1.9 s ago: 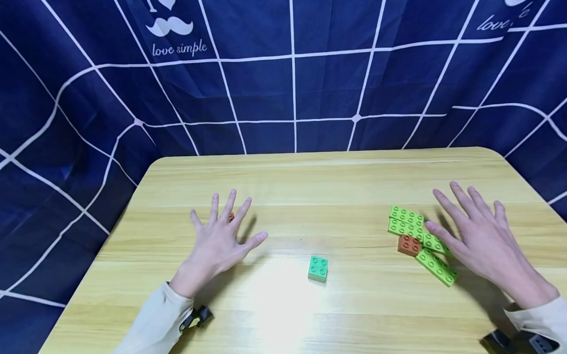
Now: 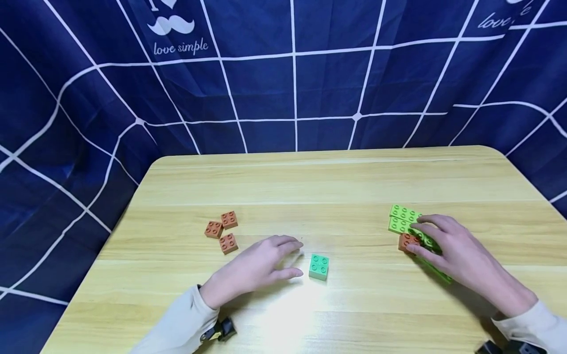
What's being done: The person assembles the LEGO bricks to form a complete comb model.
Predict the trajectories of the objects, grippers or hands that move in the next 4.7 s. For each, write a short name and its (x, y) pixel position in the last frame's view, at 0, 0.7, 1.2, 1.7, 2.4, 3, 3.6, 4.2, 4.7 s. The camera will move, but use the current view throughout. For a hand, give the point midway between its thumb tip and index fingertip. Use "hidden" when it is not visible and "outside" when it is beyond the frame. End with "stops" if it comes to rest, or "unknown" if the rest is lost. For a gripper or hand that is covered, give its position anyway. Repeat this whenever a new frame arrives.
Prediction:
green 2x2 brick: (319, 266) (319, 266) (319, 266) (319, 262) (322, 254) (324, 247) stops
brown 2x2 brick: (408, 243) (408, 243) (406, 243) (402, 242) (391, 238) (378, 234) (370, 235) (365, 232) (355, 233)
left hand: (311, 260) (325, 263) (326, 268) (326, 265) (329, 256) (331, 247) stops
right hand: (419, 238) (416, 242) (417, 245) (412, 244) (401, 237) (387, 231) (381, 234) (376, 232) (363, 234)

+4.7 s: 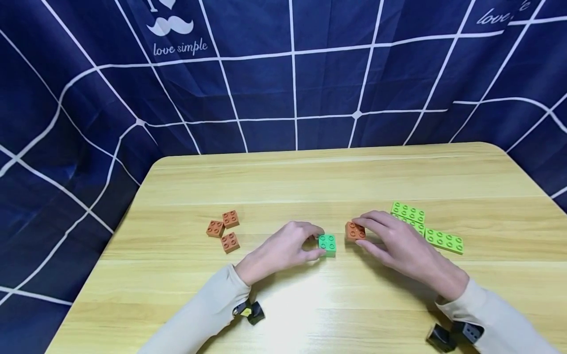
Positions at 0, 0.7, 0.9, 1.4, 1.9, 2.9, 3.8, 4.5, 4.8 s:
brown 2x2 brick: (355, 231) (344, 235) (342, 235) (336, 240) (333, 240) stops
right hand: (363, 232) (353, 236) (350, 237) (346, 243) stops

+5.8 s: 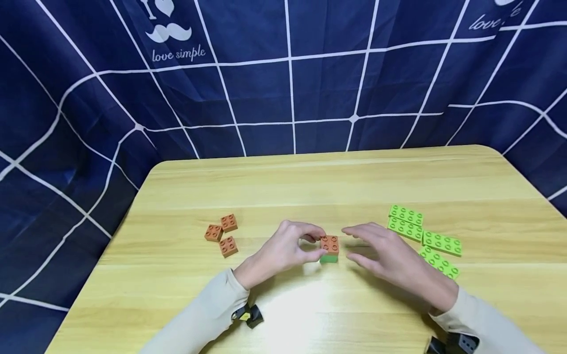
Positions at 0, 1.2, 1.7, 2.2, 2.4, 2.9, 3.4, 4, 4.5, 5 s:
lime green 2x4 plate: (439, 264) (439, 264) (438, 262) (436, 263) (433, 261) (424, 256) (415, 251) (406, 249) (391, 241) (372, 231)
right hand: (355, 244) (447, 266) (451, 269) (449, 269) (447, 267) (437, 260) (429, 253) (421, 250) (404, 244) (383, 232)

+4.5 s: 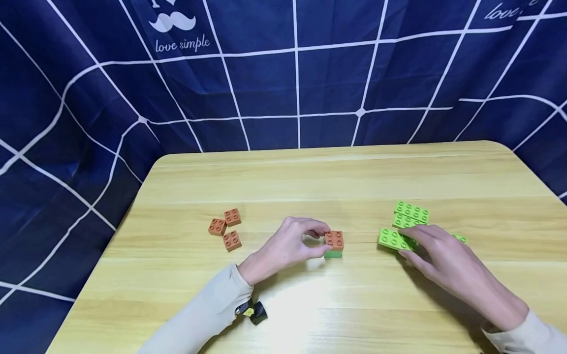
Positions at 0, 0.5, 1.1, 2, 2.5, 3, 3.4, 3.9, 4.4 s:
lime green 2x4 plate: (398, 240) (379, 231) (369, 228) (354, 233) (350, 236) (348, 238) stops
right hand: (410, 242) (389, 230) (376, 227) (362, 234) (359, 237) (356, 241) stops

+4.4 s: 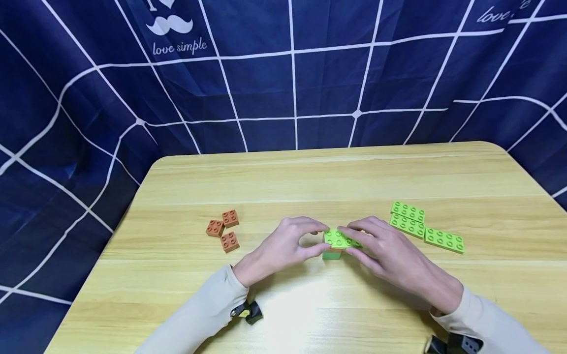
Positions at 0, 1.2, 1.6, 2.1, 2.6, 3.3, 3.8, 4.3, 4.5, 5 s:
left hand: (338, 241) (338, 241) (338, 241) (339, 241) (327, 231) (259, 232) (243, 240) (237, 244) (236, 244) (241, 244)

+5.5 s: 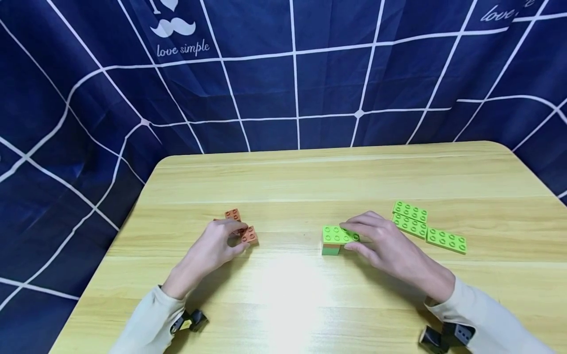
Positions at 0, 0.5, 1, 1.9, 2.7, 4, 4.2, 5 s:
brown 2x2 brick: (248, 236) (256, 234) (263, 233) (278, 235) (293, 231) (326, 229) (329, 230) (331, 233)
left hand: (255, 237) (265, 236) (272, 234) (283, 236) (301, 232) (334, 231) (336, 231) (339, 234)

